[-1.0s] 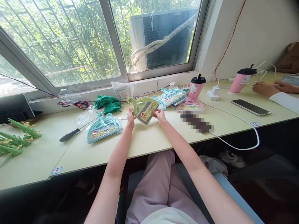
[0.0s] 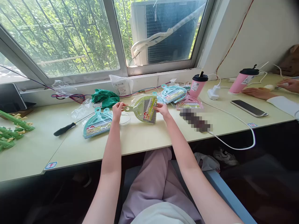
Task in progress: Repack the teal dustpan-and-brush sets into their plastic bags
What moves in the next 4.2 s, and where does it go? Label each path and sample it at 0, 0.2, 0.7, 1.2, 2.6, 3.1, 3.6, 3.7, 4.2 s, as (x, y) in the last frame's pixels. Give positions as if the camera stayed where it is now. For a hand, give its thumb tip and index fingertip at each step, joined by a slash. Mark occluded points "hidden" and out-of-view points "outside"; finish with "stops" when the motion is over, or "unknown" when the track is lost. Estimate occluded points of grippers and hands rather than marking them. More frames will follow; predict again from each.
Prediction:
green dustpan: (143, 109) (142, 111) (151, 101) (147, 101) (147, 114) (143, 120) (143, 120) (143, 116) (134, 104)
green brush with grey bristles: (145, 109) (144, 111) (153, 102) (149, 102) (161, 113) (165, 116) (165, 117) (165, 117) (164, 102)
colorful paper label card: (150, 109) (148, 111) (156, 103) (152, 105) hidden hidden hidden hidden (149, 116)
clear plastic bag: (138, 105) (134, 105) (118, 102) (120, 110) stops
left hand: (124, 100)/(126, 104) (128, 102)/(129, 104) (110, 106)/(110, 105) (139, 102)/(137, 99) (142, 104)/(142, 110) (138, 113)/(138, 112) (138, 113)/(138, 114) (136, 108)/(136, 109) (125, 99)/(127, 100)
right hand: (150, 107)/(152, 106) (148, 109)/(150, 107) (157, 101)/(160, 102) (154, 102)/(156, 103) (154, 102)/(152, 108) (170, 104)/(169, 107) unknown

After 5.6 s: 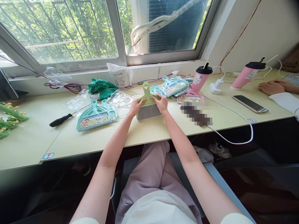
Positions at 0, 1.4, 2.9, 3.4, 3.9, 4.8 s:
green dustpan: (148, 106) (131, 94) (140, 96) (141, 97) stops
green brush with grey bristles: (149, 106) (134, 96) (140, 99) (141, 101) (141, 101) (143, 99)
colorful paper label card: hidden (152, 110) (147, 101) (148, 100) (150, 100) (147, 102)
right hand: (151, 96)/(151, 96) (152, 111)/(147, 105) (148, 99)/(149, 100) (148, 99)/(151, 100) (151, 97)/(153, 98) (148, 100)/(150, 102)

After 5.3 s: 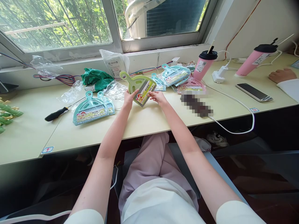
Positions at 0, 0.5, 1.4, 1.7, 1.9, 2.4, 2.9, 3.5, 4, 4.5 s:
green dustpan: (140, 88) (140, 87) (139, 87) (139, 87) (140, 88) (140, 88) (140, 87) (140, 87) (142, 85) (150, 81)
green brush with grey bristles: (141, 90) (141, 89) (141, 88) (141, 89) (141, 89) (141, 89) (141, 89) (141, 88) (144, 86) (151, 83)
colorful paper label card: (146, 93) (146, 92) (145, 92) (146, 92) (146, 92) (146, 92) (146, 92) (146, 92) (148, 89) (154, 87)
clear plastic bag: (116, 90) (116, 90) (116, 90) (116, 90) (116, 90) (116, 90) (116, 90) (116, 90) (116, 90) (122, 92)
left hand: (139, 89)/(135, 88) (142, 94)/(135, 85) (141, 94)/(135, 86) (141, 93)/(134, 85) (142, 94)/(135, 84) (142, 93)/(135, 84) (142, 93)/(135, 84) (142, 93)/(136, 84) (130, 83)/(127, 81) (136, 94)/(137, 96)
right hand: (147, 92)/(149, 93) (149, 93)/(150, 94) (149, 90)/(152, 88) (145, 95)/(147, 93) (145, 94)/(148, 92) (145, 94)/(147, 92) (145, 94)/(147, 92) (145, 94)/(147, 92) (145, 92)/(149, 90) (152, 89)/(156, 88)

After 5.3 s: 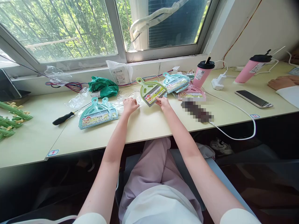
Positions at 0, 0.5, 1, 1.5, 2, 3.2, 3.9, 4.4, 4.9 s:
green dustpan: (151, 91) (151, 91) (143, 96) (142, 99) (146, 91) (151, 88) (143, 98) (142, 100) (137, 102)
green brush with grey bristles: (152, 92) (151, 92) (144, 97) (144, 99) (148, 92) (152, 89) (145, 99) (143, 100) (138, 102)
colorful paper label card: (155, 96) (155, 95) (149, 99) (147, 100) (151, 95) (155, 93) (149, 100) (148, 101) (141, 103)
clear plastic bag: (127, 100) (124, 98) (117, 88) (124, 85) (124, 79) (128, 99) (121, 94) (121, 89) (121, 94)
left hand: (138, 105)/(137, 106) (128, 102)/(135, 99) (120, 96)/(123, 92) (130, 95)/(134, 94) (135, 96)/(136, 90) (133, 100)/(135, 101) (121, 98)/(122, 96) (118, 94)/(119, 93) (125, 93)/(128, 91)
right hand: (155, 97)/(158, 95) (154, 97)/(157, 95) (149, 100)/(151, 98) (147, 103)/(149, 101) (149, 98)/(152, 96) (154, 95)/(156, 91) (150, 103)/(150, 100) (149, 103)/(150, 100) (141, 106)/(143, 102)

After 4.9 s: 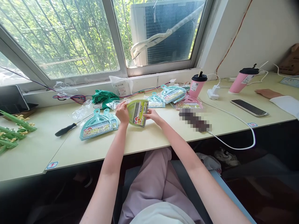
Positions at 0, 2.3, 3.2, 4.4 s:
green dustpan: (137, 113) (148, 96) stops
green brush with grey bristles: (138, 113) (149, 97) stops
colorful paper label card: (141, 113) (152, 102) stops
clear plastic bag: (122, 106) (147, 92) (147, 95) (146, 96)
left hand: (125, 104)/(128, 103) (133, 102)/(144, 101) (148, 109)/(145, 104) (149, 110)/(144, 104)
right hand: (141, 116)/(142, 112) (151, 104)/(153, 103) (155, 103)/(154, 103) (153, 104)/(154, 103)

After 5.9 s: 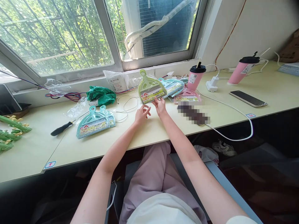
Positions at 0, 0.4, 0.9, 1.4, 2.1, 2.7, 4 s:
green dustpan: (150, 89) (150, 89) (151, 89) (145, 90) stops
green brush with grey bristles: (151, 90) (151, 90) (152, 89) (146, 92) stops
clear plastic bag: (149, 87) (148, 87) (150, 87) (144, 90) stops
left hand: (151, 107)/(149, 109) (147, 107)/(150, 111) (152, 111)/(152, 116) (139, 99)/(139, 100) (141, 100)/(139, 100) stops
right hand: (154, 96)/(156, 94) (153, 96)/(156, 96) (155, 98)/(158, 97) (150, 98)/(152, 96) stops

